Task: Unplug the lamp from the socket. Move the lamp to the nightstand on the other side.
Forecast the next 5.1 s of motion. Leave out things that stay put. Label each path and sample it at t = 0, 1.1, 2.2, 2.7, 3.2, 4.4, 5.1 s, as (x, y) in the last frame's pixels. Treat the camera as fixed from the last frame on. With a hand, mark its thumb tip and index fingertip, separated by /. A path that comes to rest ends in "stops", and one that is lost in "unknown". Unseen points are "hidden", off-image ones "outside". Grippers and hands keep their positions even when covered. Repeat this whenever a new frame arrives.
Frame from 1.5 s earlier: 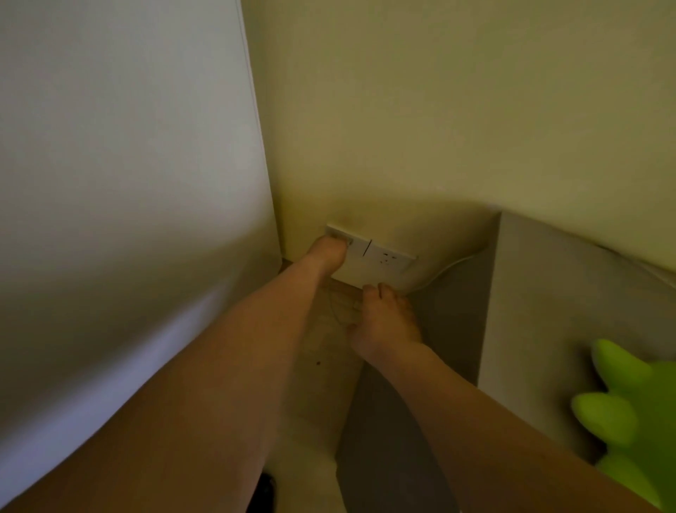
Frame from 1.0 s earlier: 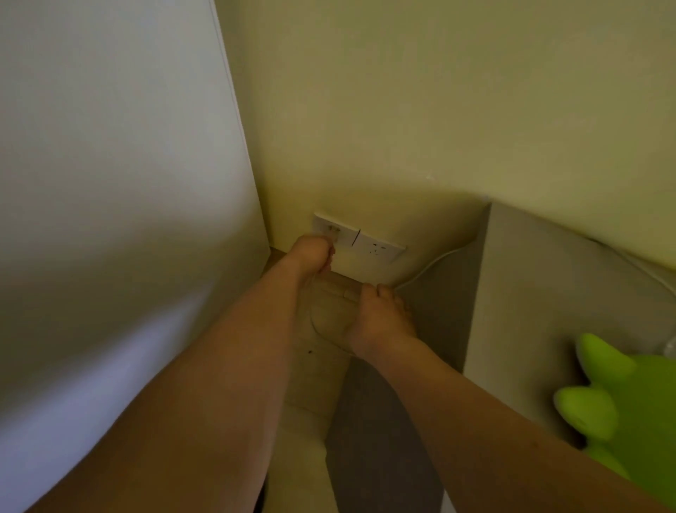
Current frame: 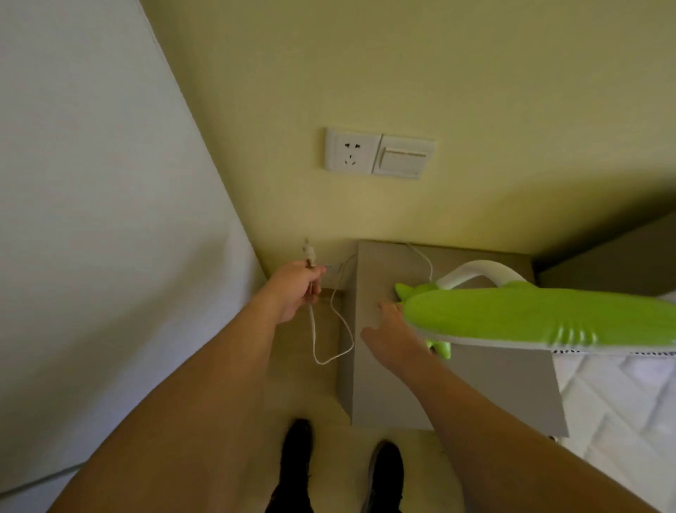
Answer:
green octopus desk lamp: (449, 312) (438, 315) (408, 328) (397, 334) (383, 343) outside hidden
white power plug with cord: (309, 255) (442, 194) (434, 250) (422, 251) (358, 313) hidden hidden
left hand: (318, 272)/(327, 270) (435, 226)/(443, 232) (421, 252)/(423, 252) (407, 259)/(394, 263) (369, 348)/(376, 372) unknown
right hand: (369, 331)/(378, 313) (549, 250)/(543, 261) (473, 272)/(467, 277) unknown

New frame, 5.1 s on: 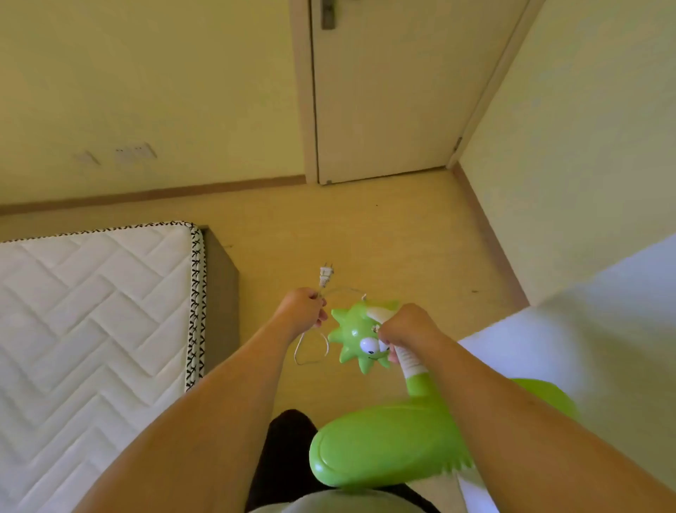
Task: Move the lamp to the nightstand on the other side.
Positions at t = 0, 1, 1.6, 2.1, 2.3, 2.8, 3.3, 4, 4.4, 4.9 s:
green octopus desk lamp: (360, 333) (211, 104) (111, 72) outside outside outside outside outside outside outside
white power plug with cord: (325, 275) (178, 92) (80, 95) outside outside outside outside outside outside outside
left hand: (315, 301)/(325, 308) (182, 107)/(189, 109) (93, 99)/(98, 103) outside outside outside outside outside outside outside
right hand: (385, 341)/(385, 341) (220, 92)/(228, 98) (116, 61)/(122, 64) outside outside outside outside outside outside outside

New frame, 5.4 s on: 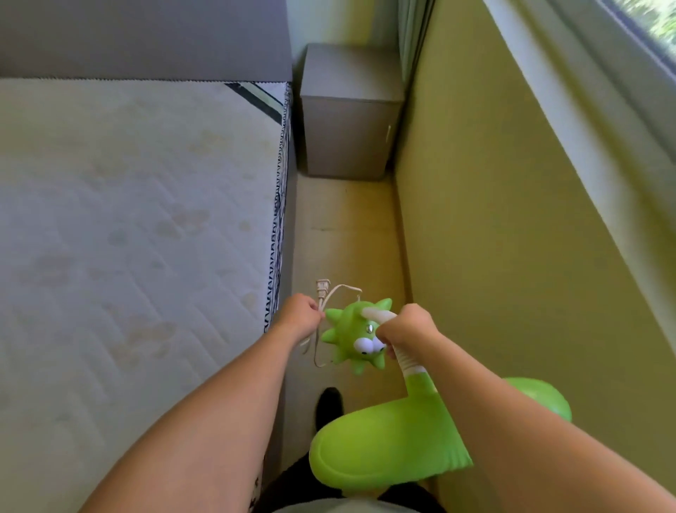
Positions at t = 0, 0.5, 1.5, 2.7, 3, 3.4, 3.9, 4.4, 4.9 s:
green octopus desk lamp: (357, 333) (362, 170) (345, 13) (347, 19) (349, 17) (353, 20) outside (355, 8) (355, 8)
white power plug with cord: (322, 287) (329, 141) outside (320, 41) (325, 47) (328, 48) (329, 27) outside outside
left hand: (323, 313)/(313, 323) (329, 166)/(322, 163) (321, 18)/(319, 17) (316, 43)/(315, 50) (316, 47)/(318, 55) (320, 49)/(321, 55) (325, 25)/(322, 30) outside/(311, 0) (328, 7)/(324, 14)
right hand: (386, 335)/(394, 325) (383, 164)/(387, 160) (358, 8)/(361, 9) (352, 2)/(355, 6) (355, 0)/(358, 5) (358, 4)/(361, 8) outside outside outside

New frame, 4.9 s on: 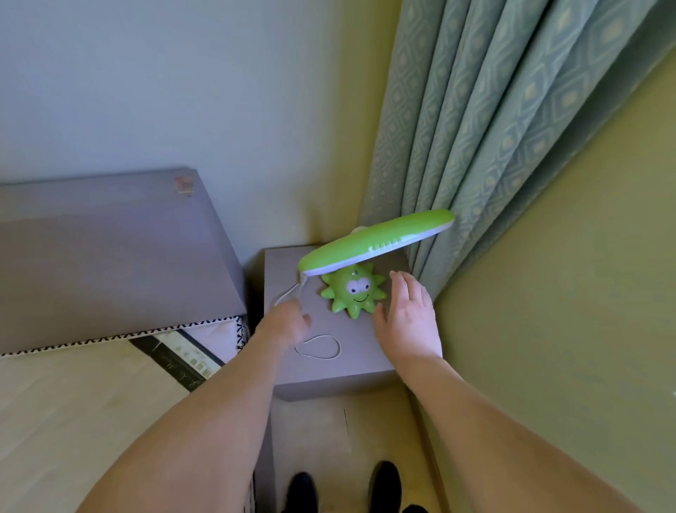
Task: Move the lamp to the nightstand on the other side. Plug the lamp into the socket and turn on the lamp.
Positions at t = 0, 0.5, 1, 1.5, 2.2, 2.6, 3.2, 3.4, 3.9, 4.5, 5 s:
white power plug with cord: (301, 281) (308, 288) (304, 281) (304, 291) (417, 362) (421, 390) (430, 392) (427, 382) (431, 379) stops
left hand: (305, 314)/(298, 315) (315, 308)/(307, 299) (294, 291)/(291, 283) (295, 297)/(294, 297) (406, 361)/(410, 371) (416, 393)/(413, 395) (427, 394)/(425, 393) (424, 384)/(423, 385) (420, 384)/(424, 381) (424, 381)/(426, 376) (427, 382)/(428, 378)
right hand: (385, 308)/(394, 277) (353, 313)/(358, 290) (338, 303)/(341, 285) (341, 308)/(344, 289) (436, 378)/(445, 366) (411, 416)/(416, 409) (405, 423)/(413, 413) (409, 426)/(415, 416) (408, 423)/(412, 413) stops

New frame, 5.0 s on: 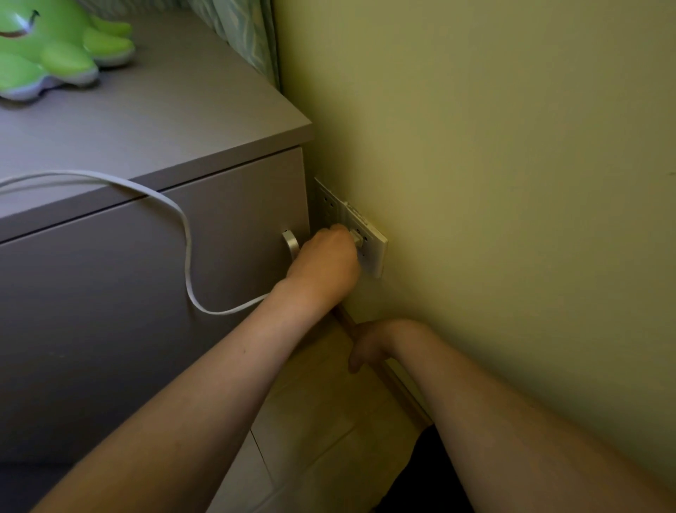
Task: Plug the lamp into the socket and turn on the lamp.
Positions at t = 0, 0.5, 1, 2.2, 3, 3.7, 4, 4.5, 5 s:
green octopus desk lamp: (42, 44) (42, 44) (42, 44) (42, 44) (42, 44) (42, 44) (29, 29) (56, 52) (56, 55)
white power plug with cord: (356, 238) (355, 241) (358, 237) (362, 239) (334, 250) stops
left hand: (340, 251)/(341, 246) (345, 247)/(344, 246) (344, 247)/(347, 242) (343, 244)/(350, 243) (368, 21)/(341, 17) outside outside outside outside
right hand: (347, 366)/(352, 342) (350, 369)/(354, 349) (346, 370)/(345, 334) (358, 353)/(354, 327) (346, 220)/(354, 185) (111, 73)/outside (44, 33)/outside outside outside

